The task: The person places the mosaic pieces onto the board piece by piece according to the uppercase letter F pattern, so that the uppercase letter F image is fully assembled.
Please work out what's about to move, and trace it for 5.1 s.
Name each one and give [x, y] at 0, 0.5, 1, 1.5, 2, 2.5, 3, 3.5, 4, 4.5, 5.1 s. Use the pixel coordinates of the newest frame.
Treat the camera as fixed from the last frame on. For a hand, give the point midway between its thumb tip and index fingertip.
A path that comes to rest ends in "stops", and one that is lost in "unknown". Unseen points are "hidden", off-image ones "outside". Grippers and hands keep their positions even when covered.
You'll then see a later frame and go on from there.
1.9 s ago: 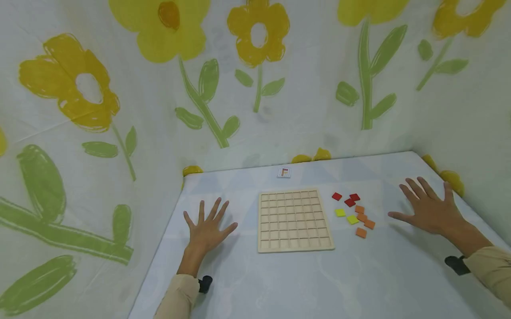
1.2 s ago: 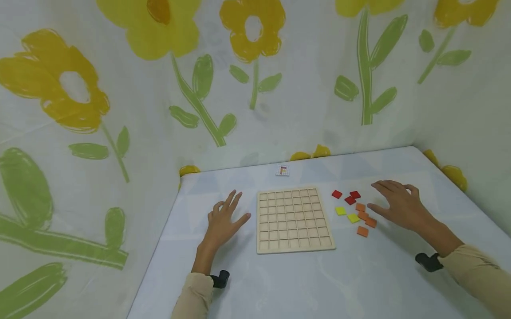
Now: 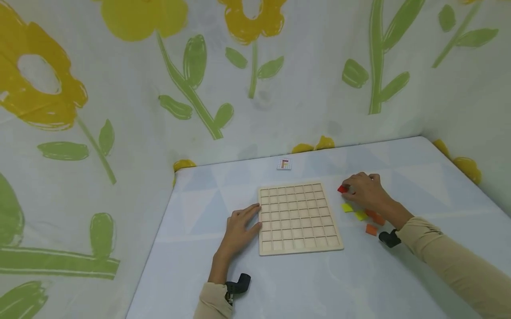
red square tile: [342, 189] [341, 188] [325, 187] [309, 187] [293, 190] [285, 194] [282, 198] stops
right hand: [343, 191] [341, 191] [326, 190] [309, 190] [294, 193] [284, 197] [282, 200] [282, 201] [291, 197] [317, 192] [345, 188]

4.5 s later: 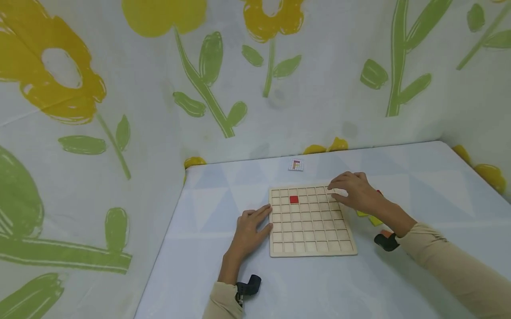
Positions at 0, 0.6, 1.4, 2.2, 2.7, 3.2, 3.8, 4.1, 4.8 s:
red square tile: [377, 194] [377, 194] [377, 194] [377, 193] [376, 189] [370, 189] [361, 190] [359, 191] [350, 192]
right hand: [330, 195] [360, 192] [378, 193] [378, 196] [376, 194] [370, 193] [362, 193] [360, 194] [351, 196]

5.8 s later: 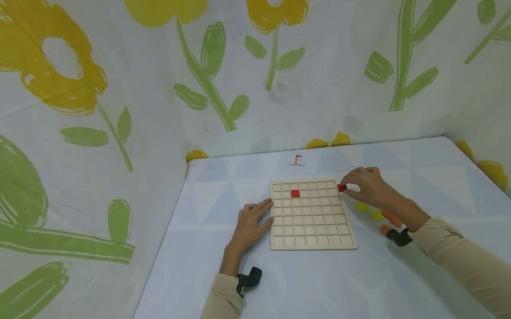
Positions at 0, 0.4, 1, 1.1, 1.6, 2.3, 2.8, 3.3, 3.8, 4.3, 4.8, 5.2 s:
red square tile: [342, 188] [339, 189] [332, 191] [331, 191] [324, 191] [313, 191] [306, 192] stops
right hand: [343, 192] [339, 193] [332, 195] [331, 195] [324, 195] [313, 195] [306, 195] [304, 195] [308, 194] [322, 193] [336, 191] [349, 192]

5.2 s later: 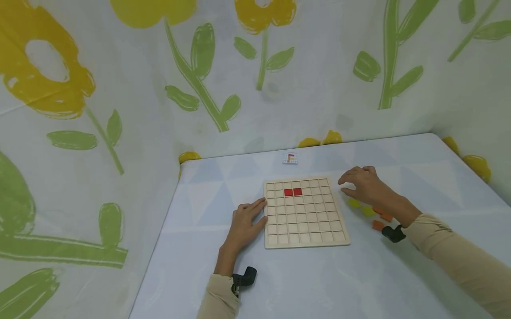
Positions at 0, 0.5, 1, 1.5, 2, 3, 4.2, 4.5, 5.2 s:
red square tile: hidden hidden [363, 191] [365, 191] [366, 191] [345, 184] [325, 183] [320, 183] [311, 186]
right hand: [340, 189] [353, 190] [361, 192] [360, 195] [363, 193] [344, 186] [323, 187] [318, 186] [308, 189]

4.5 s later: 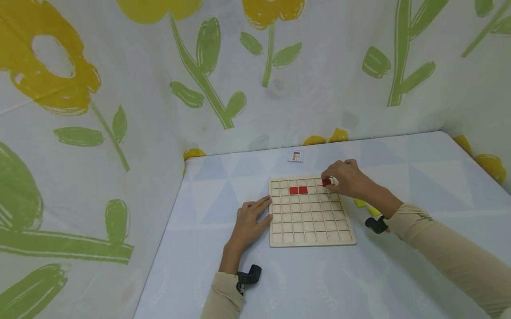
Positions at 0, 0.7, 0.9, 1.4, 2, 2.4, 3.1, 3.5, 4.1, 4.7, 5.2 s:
red square tile: [327, 182] [317, 184] [315, 186] [313, 188] stops
right hand: [324, 185] [314, 188] [312, 189] [309, 191] [310, 190] [318, 189] [341, 192] [359, 197] [372, 204] [381, 222] [383, 227]

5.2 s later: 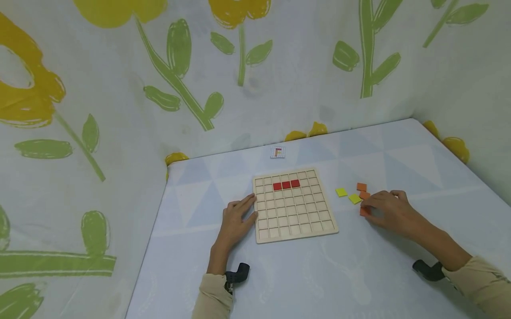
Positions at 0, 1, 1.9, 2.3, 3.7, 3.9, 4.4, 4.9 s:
orange square tile: [365, 212] [349, 198] [326, 189] [314, 188] [281, 189] [279, 190] stops
right hand: [363, 214] [349, 201] [325, 194] [313, 191] [278, 194] [276, 196] [275, 195] [282, 193]

